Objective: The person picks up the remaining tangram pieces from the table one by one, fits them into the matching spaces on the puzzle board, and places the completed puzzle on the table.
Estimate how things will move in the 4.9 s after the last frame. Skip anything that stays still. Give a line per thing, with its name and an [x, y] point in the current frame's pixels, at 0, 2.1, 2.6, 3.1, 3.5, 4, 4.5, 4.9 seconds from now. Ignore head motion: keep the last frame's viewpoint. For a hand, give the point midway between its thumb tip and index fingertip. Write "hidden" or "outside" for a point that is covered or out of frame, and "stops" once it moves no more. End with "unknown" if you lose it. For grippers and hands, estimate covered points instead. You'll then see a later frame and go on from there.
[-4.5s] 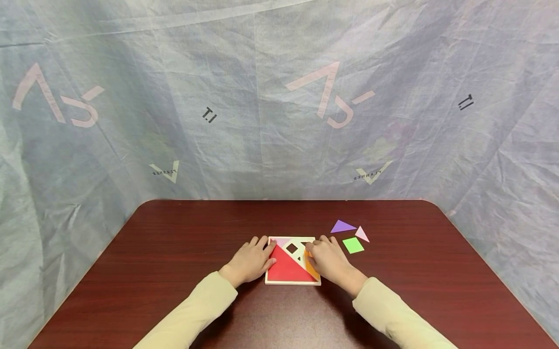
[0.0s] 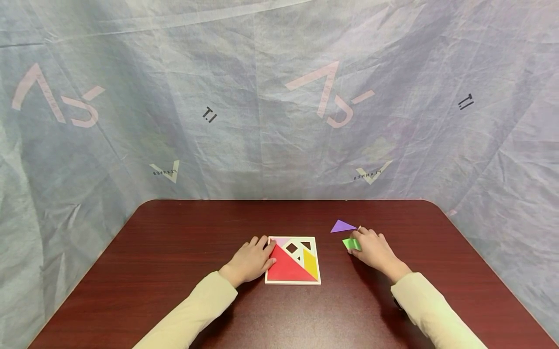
green square tangram piece: [352, 245] [352, 244] [352, 244] [351, 245] [351, 245] [349, 245] [344, 245] [335, 246]
right hand: [351, 246] [350, 246] [350, 247] [351, 243] [352, 241] [352, 238] [347, 238] [338, 238]

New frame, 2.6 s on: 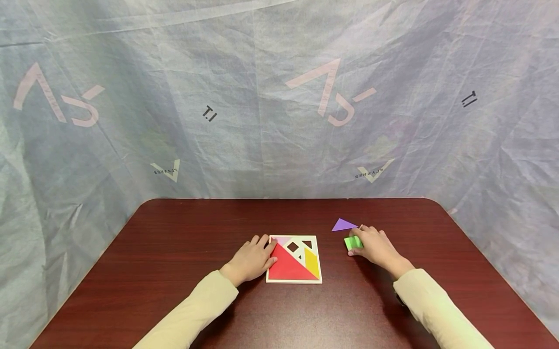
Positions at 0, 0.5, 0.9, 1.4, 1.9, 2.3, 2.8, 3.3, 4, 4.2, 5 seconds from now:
green square tangram piece: [353, 243] [352, 244] [352, 245] [350, 244] [345, 245] [336, 245] [326, 246] [316, 245] [305, 246] [302, 246] [294, 246]
right hand: [351, 246] [352, 243] [353, 240] [353, 237] [348, 237] [339, 237] [329, 238] [319, 238] [307, 238] [303, 237] [298, 238]

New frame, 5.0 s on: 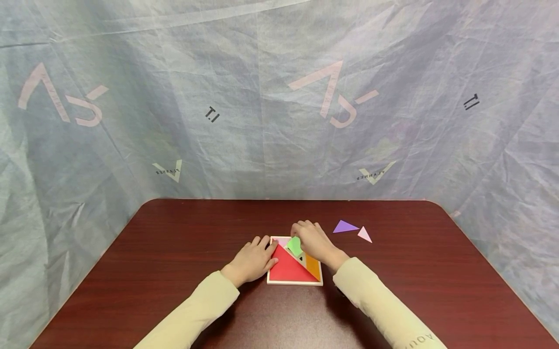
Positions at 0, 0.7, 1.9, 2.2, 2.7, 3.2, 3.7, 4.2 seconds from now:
right hand: [299, 239] [295, 239] [291, 243] [292, 243] [293, 244] [295, 249] stops

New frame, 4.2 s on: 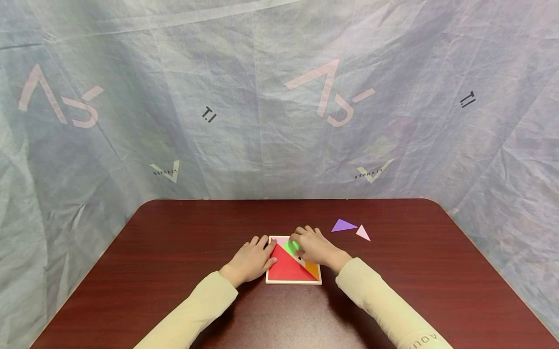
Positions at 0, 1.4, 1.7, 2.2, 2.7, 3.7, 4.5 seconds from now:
right hand: [293, 251] [325, 237] [337, 235] [354, 233] [362, 232] stops

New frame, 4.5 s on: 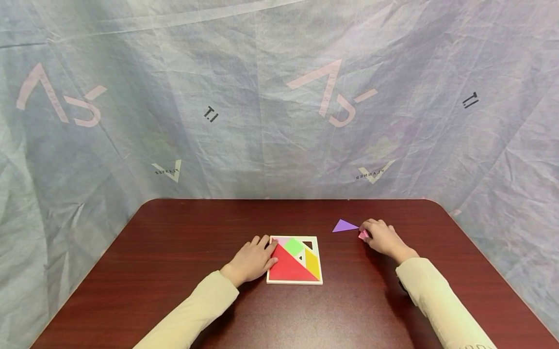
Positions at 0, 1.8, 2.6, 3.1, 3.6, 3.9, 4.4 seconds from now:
small pink triangle tangram piece: [363, 235] [365, 236] [366, 239] [364, 240] [362, 240] [356, 240] [345, 243]
right hand: [364, 235] [365, 235] [365, 233] [364, 235] [361, 236] [355, 236] [343, 237]

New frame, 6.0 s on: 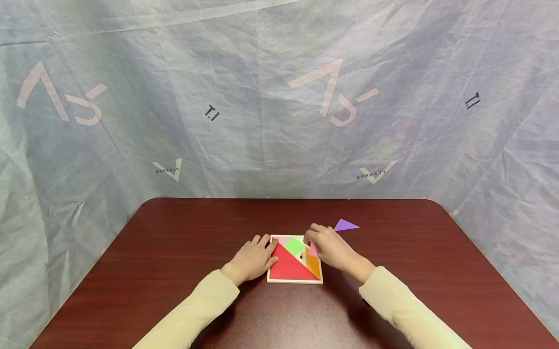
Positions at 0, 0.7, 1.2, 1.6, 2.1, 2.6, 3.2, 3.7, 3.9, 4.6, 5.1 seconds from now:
small pink triangle tangram piece: [313, 250] [305, 254] stops

